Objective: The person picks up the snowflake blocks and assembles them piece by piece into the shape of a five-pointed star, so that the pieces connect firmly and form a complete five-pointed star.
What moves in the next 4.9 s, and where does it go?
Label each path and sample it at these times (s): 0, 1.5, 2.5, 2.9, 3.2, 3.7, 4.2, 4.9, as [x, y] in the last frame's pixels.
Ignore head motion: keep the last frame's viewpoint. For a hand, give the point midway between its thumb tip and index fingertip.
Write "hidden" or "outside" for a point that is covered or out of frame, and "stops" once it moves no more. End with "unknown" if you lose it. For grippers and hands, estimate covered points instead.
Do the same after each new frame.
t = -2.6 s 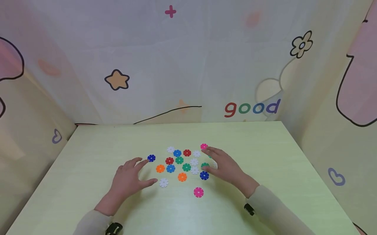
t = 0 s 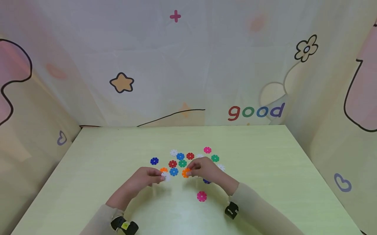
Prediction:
white snowflake block: [166, 176] [177, 174] [179, 175] [178, 175] [177, 175] [174, 173] stops
orange snowflake block: [186, 173] [184, 169] [186, 169] [185, 169] [184, 169] [181, 167] stops
left hand: [169, 174] [179, 170] [181, 170] [180, 170] [180, 170] [177, 169] stops
right hand: [189, 169] [188, 165] [188, 166] [188, 166] [187, 165] [198, 171] [202, 192] [203, 189]

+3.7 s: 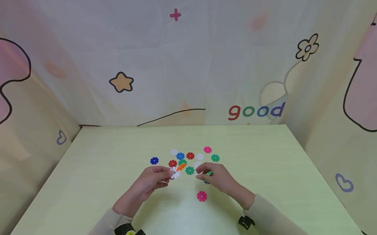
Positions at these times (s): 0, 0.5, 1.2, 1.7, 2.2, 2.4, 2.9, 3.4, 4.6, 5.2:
white snowflake block: [174, 173] [172, 172] [173, 172] [174, 170] [178, 169] [179, 169] [180, 169] [181, 169] [184, 174] [181, 171]
orange snowflake block: [181, 167] [179, 167] [179, 165] [179, 162] [181, 161] [182, 160] [184, 161] [185, 161] [188, 165] [185, 163]
pink snowflake block: [202, 196] [202, 196] [202, 193] [197, 171] [191, 168] [190, 167] [191, 166] [191, 165] [191, 171] [189, 169]
right hand: [198, 171] [202, 192] [203, 189] [199, 169] [193, 165] [193, 165] [193, 164] [193, 163] [192, 169] [191, 167]

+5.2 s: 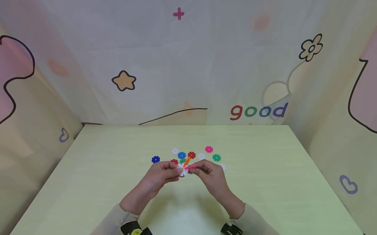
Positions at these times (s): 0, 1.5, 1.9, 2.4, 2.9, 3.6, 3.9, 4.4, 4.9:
white snowflake block: [183, 170] [144, 170] [129, 171] [118, 172] [115, 175] [114, 176] [113, 177] stops
orange snowflake block: [187, 162] [148, 163] [133, 164] [122, 165] [119, 167] [118, 170] [115, 170] [109, 170] [108, 170]
pink snowflake block: [190, 168] [152, 167] [136, 168] [125, 170] [122, 171] [121, 174] [120, 173] [115, 171] [114, 170]
left hand: [184, 166] [149, 165] [136, 167] [124, 168] [120, 170] [119, 172] [117, 173] [114, 175] [114, 173]
right hand: [192, 166] [212, 168] [218, 169] [222, 168] [222, 164] stops

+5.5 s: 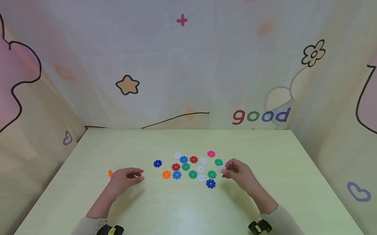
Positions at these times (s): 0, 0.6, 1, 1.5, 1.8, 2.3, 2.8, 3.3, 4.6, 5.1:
white snowflake block: [221, 170] [210, 171] [203, 172] [195, 171] [195, 171] [193, 172] [194, 169] [192, 168] [192, 171] [193, 172]
orange snowflake block: [167, 175] [167, 175] [167, 174] [166, 174] [164, 174] [167, 172] [175, 170] [180, 171] [184, 175] [184, 176]
left hand: [149, 171] [168, 171] [171, 171] [171, 171] [168, 169] [171, 168] [177, 166] [183, 167] [188, 168] [187, 170]
right hand: [223, 167] [213, 168] [207, 168] [199, 167] [199, 167] [197, 168] [197, 167] [196, 165] [195, 169] [195, 170]

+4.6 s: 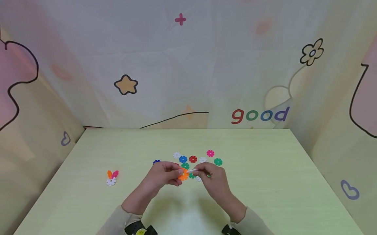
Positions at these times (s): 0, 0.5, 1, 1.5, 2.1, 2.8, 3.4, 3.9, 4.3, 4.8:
white snowflake block: [191, 171] [192, 172] [191, 171] [190, 168] [186, 169] [183, 170] [183, 170] [184, 169] [183, 166] [183, 162]
orange snowflake block: [183, 174] [184, 176] [184, 175] [183, 173] [179, 174] [176, 175] [176, 174] [176, 174] [176, 172] [178, 169]
dark blue snowflake block: [209, 184] [209, 184] [209, 184] [209, 184] [209, 184] [209, 184] [209, 183] [211, 183] [208, 177] [197, 169]
left hand: [187, 168] [187, 169] [186, 168] [186, 167] [181, 168] [179, 169] [179, 168] [178, 167] [179, 166] [181, 163]
right hand: [195, 168] [194, 170] [194, 169] [193, 166] [200, 168] [209, 177] [210, 180] [211, 179] [210, 173] [202, 166]

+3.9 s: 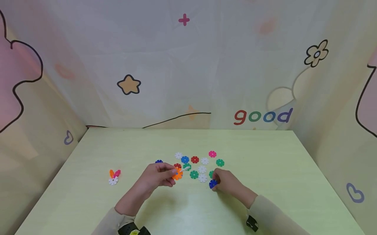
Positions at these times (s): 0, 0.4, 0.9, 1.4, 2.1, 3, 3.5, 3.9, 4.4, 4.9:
white snowflake block: [186, 169] [185, 167] [185, 162] [189, 162] [189, 162] [191, 167] [179, 177] [150, 173] [125, 182] [110, 186]
orange snowflake block: [178, 174] [178, 173] [180, 170] [184, 169] [184, 169] [186, 173] [174, 185] [149, 181] [127, 190] [113, 195]
dark blue snowflake block: [213, 184] [210, 178] [199, 170] [196, 169] [194, 168] [193, 173] [182, 182] [155, 175] [132, 182] [117, 187]
left hand: [181, 168] [181, 167] [183, 164] [186, 164] [186, 164] [187, 168] [176, 180] [153, 177] [131, 186] [119, 191]
right hand: [213, 180] [212, 174] [204, 167] [200, 166] [198, 166] [196, 170] [193, 180] [205, 178] [216, 172] [217, 171]

